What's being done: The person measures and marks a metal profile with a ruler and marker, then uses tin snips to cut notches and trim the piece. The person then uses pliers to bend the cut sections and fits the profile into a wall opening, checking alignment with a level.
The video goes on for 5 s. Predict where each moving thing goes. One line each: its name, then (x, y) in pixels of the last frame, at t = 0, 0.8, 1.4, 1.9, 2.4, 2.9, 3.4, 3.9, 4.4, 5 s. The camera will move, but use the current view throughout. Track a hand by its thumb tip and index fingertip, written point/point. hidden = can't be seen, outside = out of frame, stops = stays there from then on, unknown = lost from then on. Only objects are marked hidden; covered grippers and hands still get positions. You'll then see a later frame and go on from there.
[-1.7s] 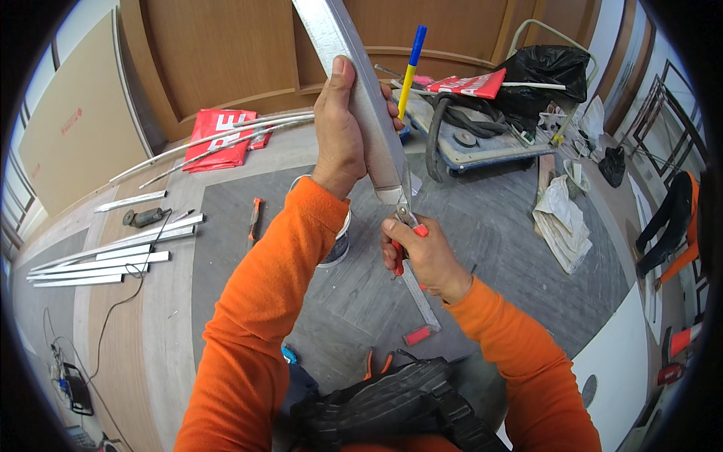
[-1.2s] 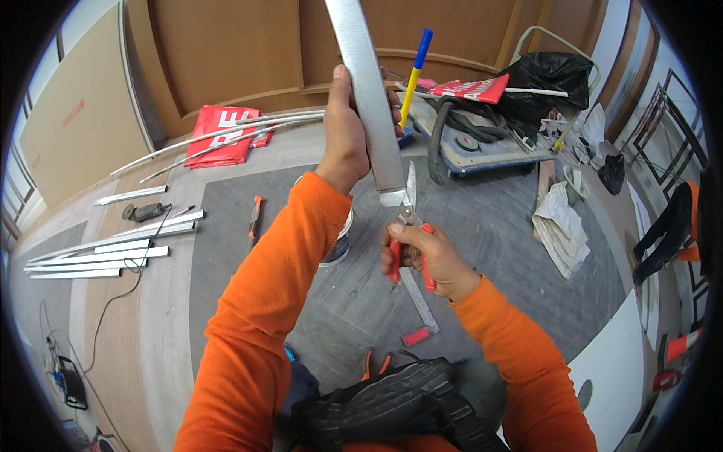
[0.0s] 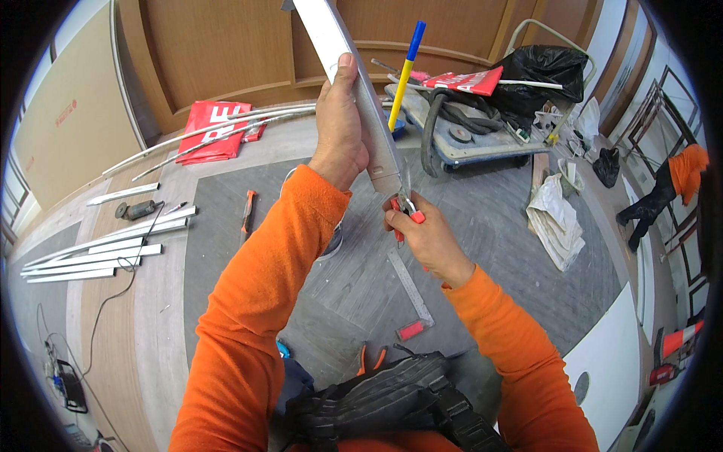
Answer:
silver metal channel profile: (359, 84) (363, 89) (340, 80) (334, 86) (352, 92) (358, 92) stops
red-handled tin snips: (406, 207) (411, 214) (391, 228) (401, 223) (404, 213) (406, 211) (405, 211) (405, 212) stops
orange-handled pliers: (369, 363) (369, 363) (369, 363) (369, 363) (369, 363) (369, 363) (369, 363) (369, 363) (369, 363) (383, 304)
left hand: (343, 54)/(362, 77) (340, 52)/(372, 73) (305, 38)/(337, 53) (308, 51)/(331, 65) (330, 58)/(351, 72) (333, 56)/(355, 71) (334, 56)/(355, 71) (329, 55)/(352, 68) (317, 57)/(352, 65) (319, 57)/(358, 66)
right hand: (389, 212)/(388, 214) (392, 205)/(394, 229) (378, 240)/(372, 238) (393, 239)/(385, 232) (390, 225)/(383, 220) (394, 228)/(383, 217) (393, 228)/(384, 215) (391, 230)/(384, 218) (389, 226)/(390, 228) (391, 227)/(394, 234)

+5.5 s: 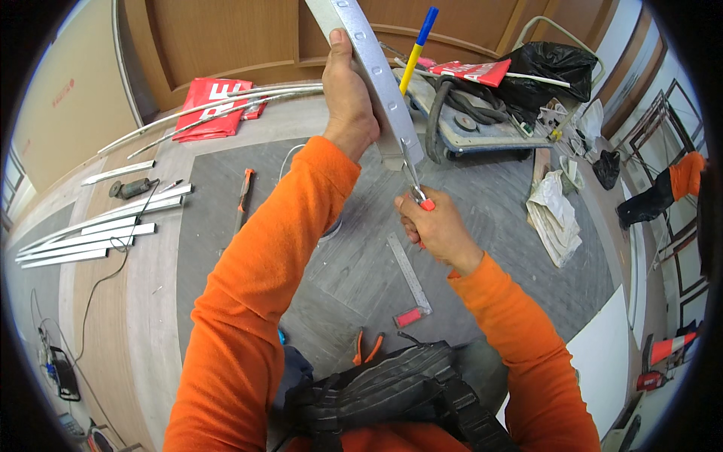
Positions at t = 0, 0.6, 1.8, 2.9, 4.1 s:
red-handled tin snips: (417, 194) (419, 200) (415, 211) (412, 199) (410, 205)
left hand: (331, 28)/(366, 36) (343, 29)/(376, 37) (351, 33)/(387, 57) (354, 28)/(363, 49) (352, 26)/(366, 44)
right hand: (397, 201)/(405, 221) (396, 203)/(404, 219) (399, 212)/(400, 231) (396, 206)/(390, 206) (392, 199)/(397, 224)

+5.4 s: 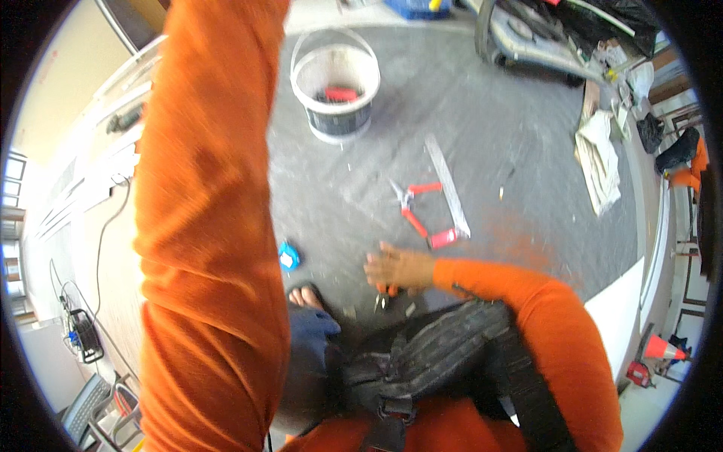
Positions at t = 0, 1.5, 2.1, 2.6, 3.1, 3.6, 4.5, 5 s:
orange-handled pliers: hidden (528, 65) (524, 61) (534, 58) (536, 58) (488, 83) (504, 61) (487, 69)
right hand: (408, 289)/(373, 280) (461, 100)/(465, 89) (456, 104)/(454, 76) (456, 90)/(465, 76) (462, 91)/(465, 76) (439, 121)/(432, 100) (443, 100)/(447, 81) (438, 112)/(438, 85)

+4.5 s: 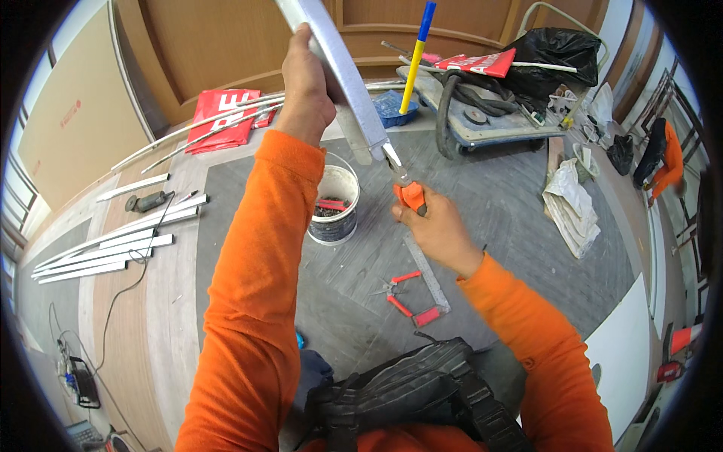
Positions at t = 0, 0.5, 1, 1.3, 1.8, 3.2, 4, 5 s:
silver metal channel profile: (338, 62) (334, 67) (347, 64) (344, 63) (328, 63) (343, 75) (309, 75) (307, 73)
orange-handled pliers: (407, 186) (400, 194) (407, 190) (399, 202) (412, 189) (400, 207) (391, 214) (397, 206)
left hand: (307, 21)/(318, 31) (315, 18)/(319, 27) (333, 16)/(338, 28) (338, 12)/(320, 23) (316, 6)/(295, 17) (345, 14)/(360, 38) (276, 15)/(292, 35) (294, 17)/(290, 34)
right hand: (395, 209)/(399, 193) (391, 219)/(392, 197) (397, 212)/(397, 197) (393, 226)/(389, 212) (412, 212)/(413, 193) (389, 229)/(391, 235) (387, 241)/(377, 221) (394, 232)/(387, 208)

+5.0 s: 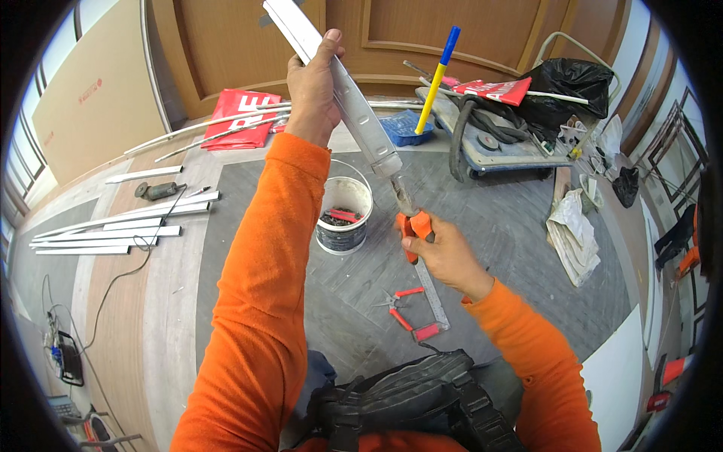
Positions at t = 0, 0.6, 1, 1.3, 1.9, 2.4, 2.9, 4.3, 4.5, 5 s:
silver metal channel profile: (339, 85) (350, 81) (361, 64) (334, 76) (339, 83) (347, 83) (350, 82) (350, 78) (324, 86) (323, 81)
left hand: (334, 30)/(326, 46) (364, 55)/(341, 59) (390, 66)/(360, 49) (320, 48)/(327, 54) (298, 26)/(331, 37) (309, 22)/(338, 34) (315, 22)/(342, 32) (321, 34)/(337, 34) (269, 42)/(317, 48) (266, 34)/(310, 30)
right hand: (406, 243)/(401, 221) (409, 230)/(414, 208) (419, 239)/(421, 219) (409, 238)/(404, 221) (412, 236)/(414, 205) (412, 232)/(416, 205) (414, 229)/(420, 206) (409, 241)/(405, 229) (406, 244)/(402, 230) (411, 239)/(413, 224)

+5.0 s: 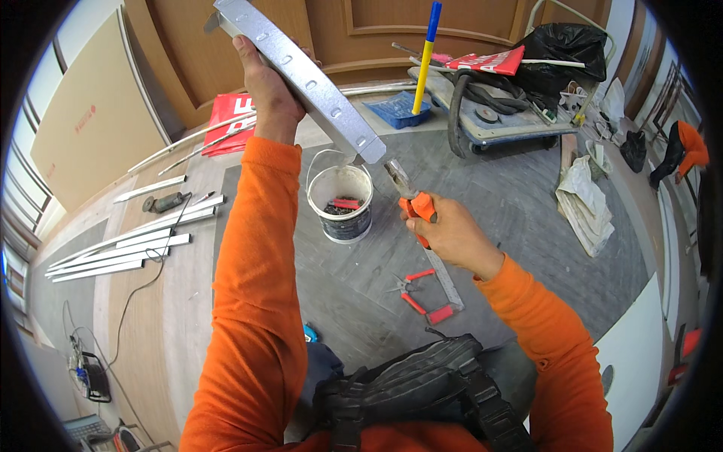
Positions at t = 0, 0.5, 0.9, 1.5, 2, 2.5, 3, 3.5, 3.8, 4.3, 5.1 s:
silver metal channel profile: (300, 75) (319, 69) (299, 98) (309, 96) (324, 87) (337, 80) (337, 78) (393, 65) (456, 125) (371, 98) (317, 90)
orange-handled pliers: (415, 201) (416, 194) (416, 198) (418, 201) (416, 196) (421, 192) (421, 191) (424, 189) (426, 204) (408, 218) (413, 201)
left hand: (236, 39)/(280, 26) (248, 28)/(295, 24) (252, 51)/(273, 59) (273, 50)/(286, 59) (281, 38)/(288, 54) (296, 28)/(290, 46) (296, 24)/(285, 41) (422, 48)/(385, 29) (483, 127)/(453, 85) (381, 42)/(373, 41) (274, 41)/(281, 49)
right hand: (409, 222)/(411, 206) (409, 215)/(411, 196) (408, 219)/(410, 202) (412, 223)/(409, 208) (412, 216)/(411, 194) (416, 209)/(419, 187) (414, 207)/(420, 185) (424, 208)/(429, 193) (421, 218)/(424, 208) (410, 237)/(404, 225) (409, 221)/(405, 201)

